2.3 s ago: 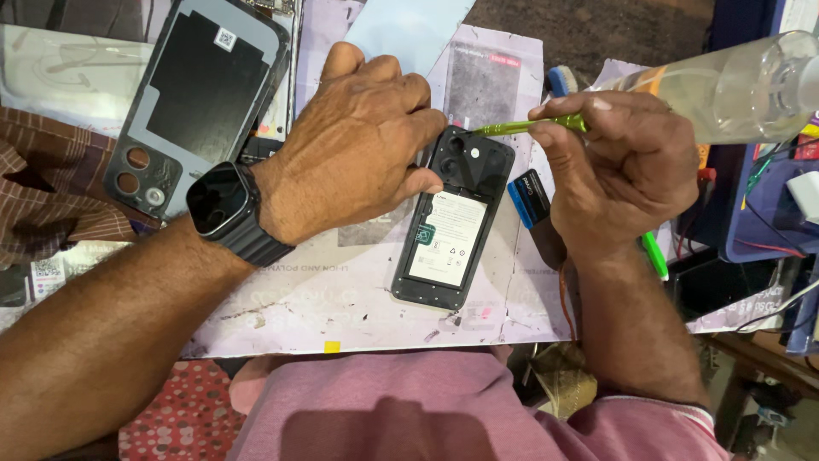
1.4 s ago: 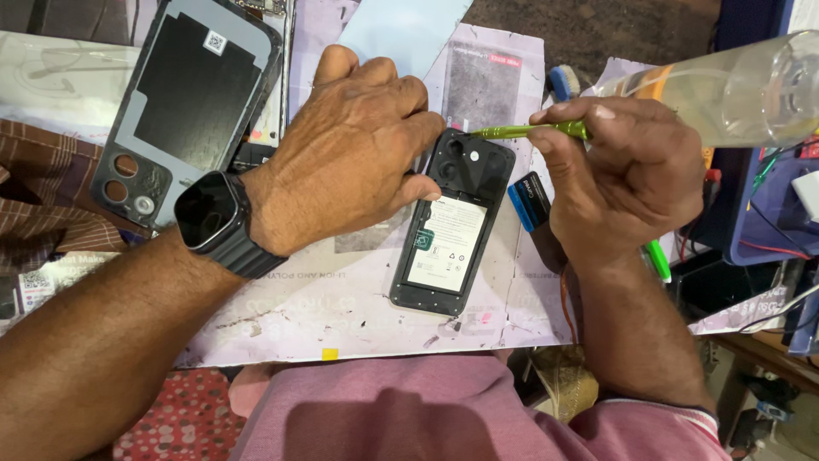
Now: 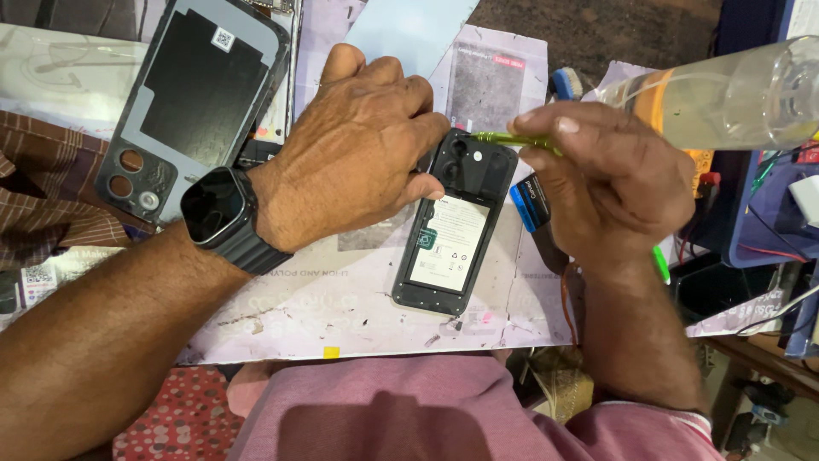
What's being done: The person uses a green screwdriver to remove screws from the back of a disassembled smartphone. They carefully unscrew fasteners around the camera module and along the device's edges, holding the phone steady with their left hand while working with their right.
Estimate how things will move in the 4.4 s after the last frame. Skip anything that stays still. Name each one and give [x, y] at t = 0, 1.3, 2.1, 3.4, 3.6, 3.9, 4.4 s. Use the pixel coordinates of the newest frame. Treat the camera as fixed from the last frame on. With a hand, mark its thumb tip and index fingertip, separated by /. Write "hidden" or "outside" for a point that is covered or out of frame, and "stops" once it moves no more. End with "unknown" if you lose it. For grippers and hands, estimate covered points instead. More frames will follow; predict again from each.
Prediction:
green screwdriver: [514, 138] [505, 127] [501, 126] [510, 112] [509, 112] [502, 119] [511, 109]
left hand: [436, 198]/[434, 134] [427, 197]/[429, 132] [428, 195]/[439, 122] [434, 181]/[438, 116] stops
right hand: [522, 146]/[561, 132] [503, 130]/[536, 104] [515, 127]/[534, 107] [512, 123]/[542, 90] [511, 122]/[540, 91] [510, 118]/[536, 98] [515, 117]/[544, 82]

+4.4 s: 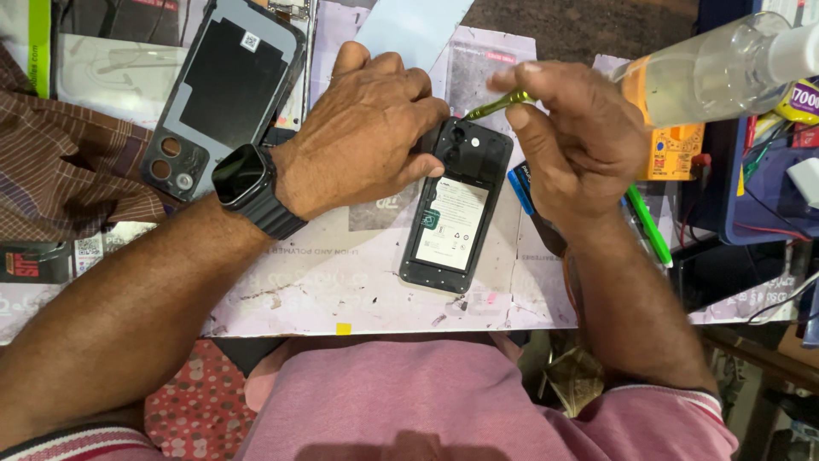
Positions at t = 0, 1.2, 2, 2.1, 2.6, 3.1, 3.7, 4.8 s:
right hand: [504, 113]/[525, 79] [488, 124]/[521, 78] [516, 102]/[541, 60] [518, 102]/[544, 59] [512, 99]/[540, 57] [513, 101]/[541, 59] [520, 103]/[548, 62] [521, 100]/[550, 61]

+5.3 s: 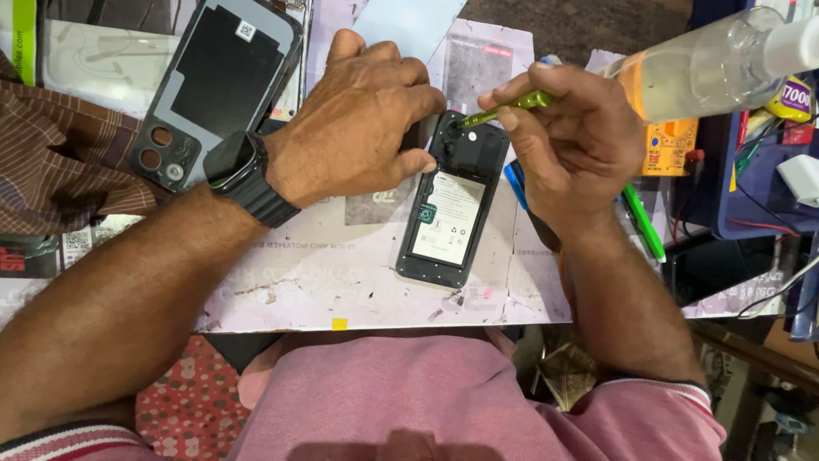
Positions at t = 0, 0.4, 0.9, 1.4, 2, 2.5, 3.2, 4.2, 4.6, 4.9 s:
green screwdriver: [505, 109] [504, 109] [502, 110] [504, 109] [496, 114] [500, 116] [501, 113] [498, 120] stops
right hand: [513, 107]/[544, 67] [509, 107]/[537, 69] [509, 109]/[535, 73] [509, 106]/[539, 71] [497, 111]/[529, 77] [505, 109]/[538, 78] [506, 108]/[538, 77] [500, 112]/[538, 84] [501, 113]/[538, 83] [504, 115]/[535, 91]

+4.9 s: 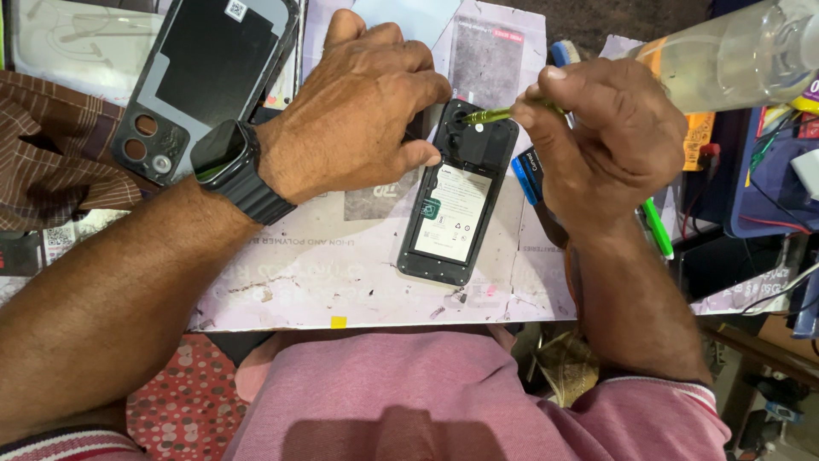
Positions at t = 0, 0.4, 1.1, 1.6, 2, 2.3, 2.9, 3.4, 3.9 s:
green screwdriver: [505, 114] [505, 113] [492, 102] [490, 105] [489, 103] [488, 100] [619, 66] [540, 120] [535, 87]
left hand: [432, 161]/[442, 100] [433, 159]/[441, 104] [427, 149]/[441, 89] [427, 148]/[439, 88] [428, 146]/[439, 83] [428, 143]/[439, 80] [362, 142]/[357, 77] [447, 149]/[455, 95] [440, 152]/[450, 89]
right hand: [513, 103]/[549, 78] [503, 116]/[555, 92] [499, 103]/[535, 88] [500, 103]/[532, 88] [497, 101]/[531, 86] [490, 106]/[525, 85] [634, 49]/[645, 48] [536, 118]/[597, 88] [534, 88]/[600, 64]

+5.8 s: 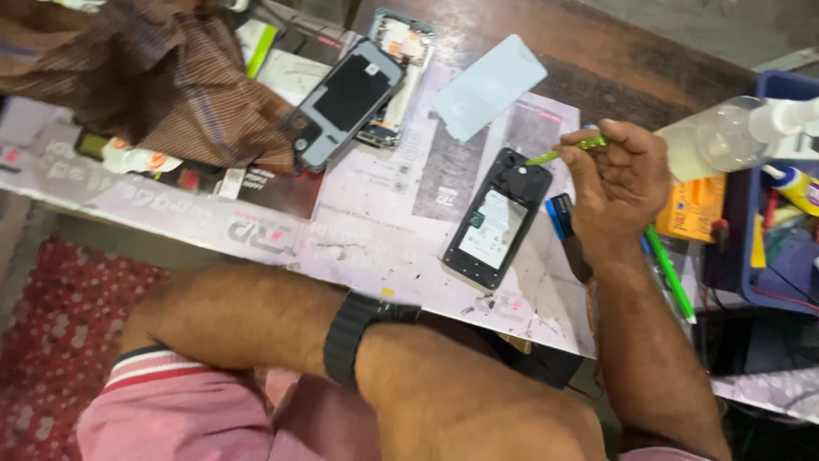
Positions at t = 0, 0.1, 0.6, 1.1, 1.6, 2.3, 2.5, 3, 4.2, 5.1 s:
green screwdriver: [566, 150] [563, 151] [565, 146] [562, 151] [552, 143] [544, 152] [541, 154] [544, 157] [521, 148] [514, 152]
grey and black phone back cover: [343, 102] [343, 102] [354, 89] [360, 98] stops
right hand: [569, 148]/[605, 133] [565, 152]/[603, 134] [567, 144]/[602, 128] [560, 149]/[597, 127] [550, 144]/[587, 121] [546, 154]/[581, 133] [543, 157]/[577, 134] [544, 166]/[578, 142] [527, 153]/[539, 132] [521, 158]/[529, 138]

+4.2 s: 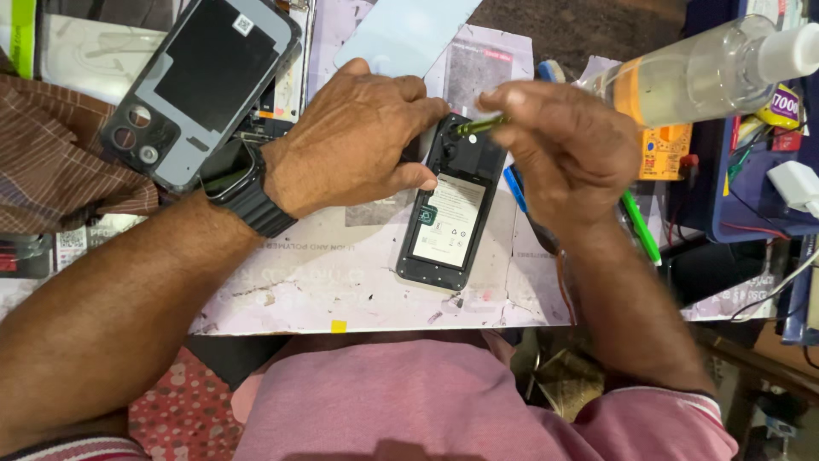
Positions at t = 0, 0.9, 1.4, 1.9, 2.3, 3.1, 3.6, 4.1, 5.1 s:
green screwdriver: [484, 125] [472, 128] [477, 119] [471, 128] [473, 128] [479, 123] [483, 117] [488, 112] [508, 103]
right hand: [492, 131]/[509, 102] [480, 133]/[492, 108] [483, 128]/[499, 101] [482, 131]/[493, 110] [480, 132]/[495, 107] [475, 129]/[499, 97] [475, 124]/[491, 92] [490, 120]/[508, 86] [521, 105]/[554, 65]

